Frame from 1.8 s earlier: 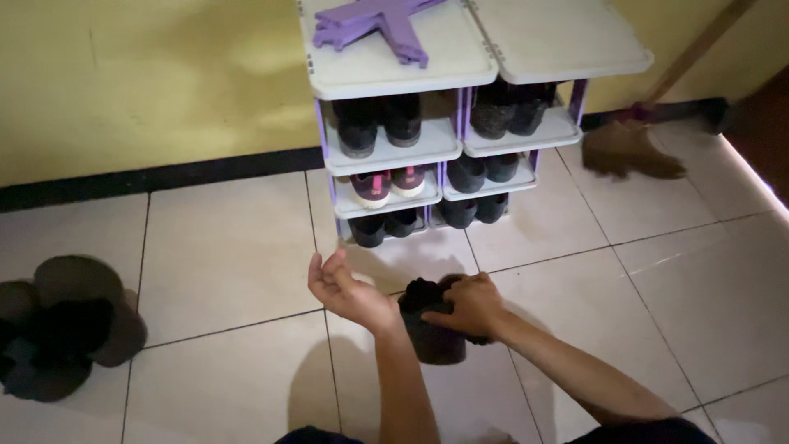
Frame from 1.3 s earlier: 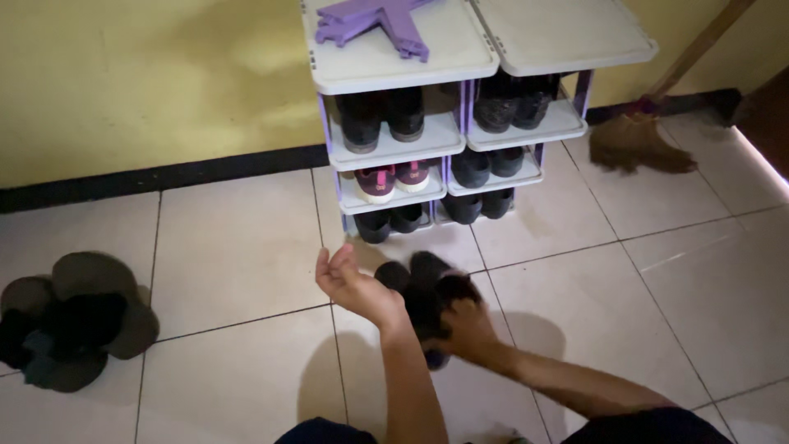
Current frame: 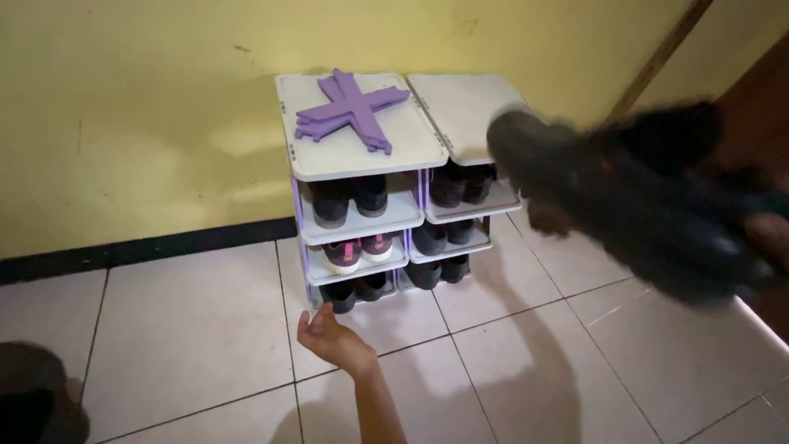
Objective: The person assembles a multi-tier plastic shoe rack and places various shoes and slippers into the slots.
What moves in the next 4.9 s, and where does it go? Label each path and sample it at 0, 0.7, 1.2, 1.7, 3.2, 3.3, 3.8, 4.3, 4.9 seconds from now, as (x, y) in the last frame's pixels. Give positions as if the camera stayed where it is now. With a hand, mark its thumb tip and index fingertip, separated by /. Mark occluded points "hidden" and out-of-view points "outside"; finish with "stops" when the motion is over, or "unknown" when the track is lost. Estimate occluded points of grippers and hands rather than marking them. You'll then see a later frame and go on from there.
pair of black sneakers: (641, 197) (530, 99) (499, 120) stops
pair of grey-brown shoes stuffed with socks: (37, 397) (37, 397) (37, 397) (37, 397) (21, 433) (21, 428) (62, 430) (124, 375) (262, 297)
left hand: (323, 314)/(306, 313) (288, 327)/(269, 330) (310, 319)/(290, 322) (316, 307)/(295, 309) (108, 431)/outside (106, 432)/(68, 443) (151, 438)/outside (144, 350)/(116, 383) (288, 357)/(216, 373)
right hand: (680, 216)/(688, 228) (565, 118)/(574, 119) (584, 99)/(609, 74) (571, 139)/(573, 139) (278, 323)/(283, 300) (283, 322)/(288, 299) (300, 321)/(308, 296) (368, 248)/(371, 237) (345, 224)/(352, 198)

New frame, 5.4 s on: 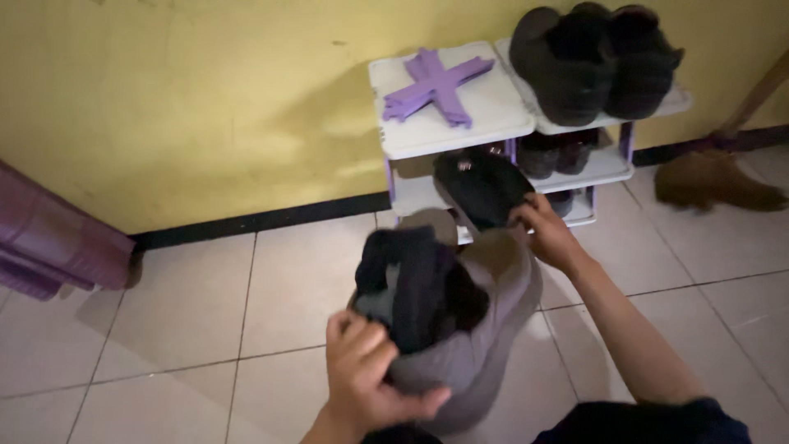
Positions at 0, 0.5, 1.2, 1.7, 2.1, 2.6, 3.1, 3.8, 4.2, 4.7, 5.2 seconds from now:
pair of grey-brown shoes stuffed with socks: (444, 314) (475, 247) (475, 191) (456, 205) (449, 250) (327, 256) (269, 180) (417, 46) (431, 60) (434, 57) (458, 51)
pair of small black shoes with buckles: (486, 189) (560, 259) (585, 265) (589, 208) (592, 213) (451, 175) (440, 165) stops
left hand: (448, 388)/(383, 372) (490, 323)/(432, 318) (520, 241)/(487, 244) (507, 253)/(476, 255) (493, 328)/(452, 319) (382, 318)/(337, 338) (347, 248)/(297, 278) (482, 82)/(441, 98) (492, 92)/(453, 91) (451, 113)/(418, 89) (466, 115)/(405, 87)
right hand: (525, 229)/(514, 218) (588, 303)/(585, 286) (609, 317)/(614, 297) (652, 267)/(666, 244) (663, 251)/(671, 234) (452, 195)/(460, 178) (447, 127)/(462, 98) (511, 184)/(532, 163) (504, 166)/(529, 139) (477, 110)/(506, 36) (471, 139)/(481, 120)

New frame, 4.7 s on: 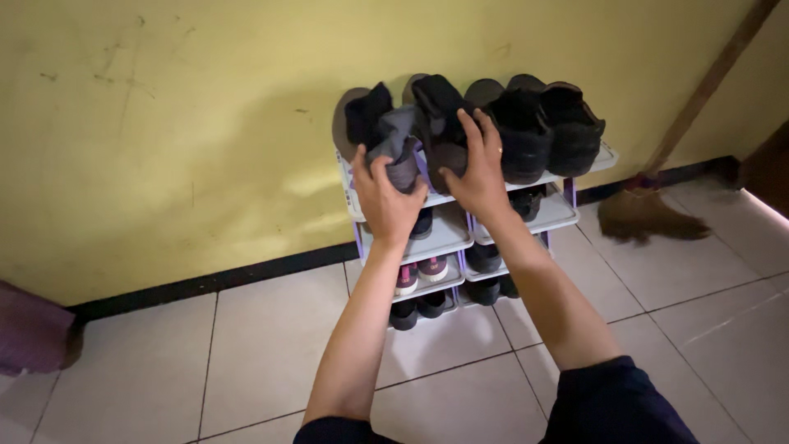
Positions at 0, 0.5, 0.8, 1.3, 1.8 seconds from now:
pair of grey-brown shoes stuffed with socks: (401, 131) (423, 127) stops
left hand: (418, 177)/(387, 158) (434, 182)/(375, 160) (590, 228)/(588, 212) (659, 142)/(664, 161) outside
right hand: (442, 174)/(464, 111) (439, 200)/(448, 184) (509, 225)/(493, 209) outside outside

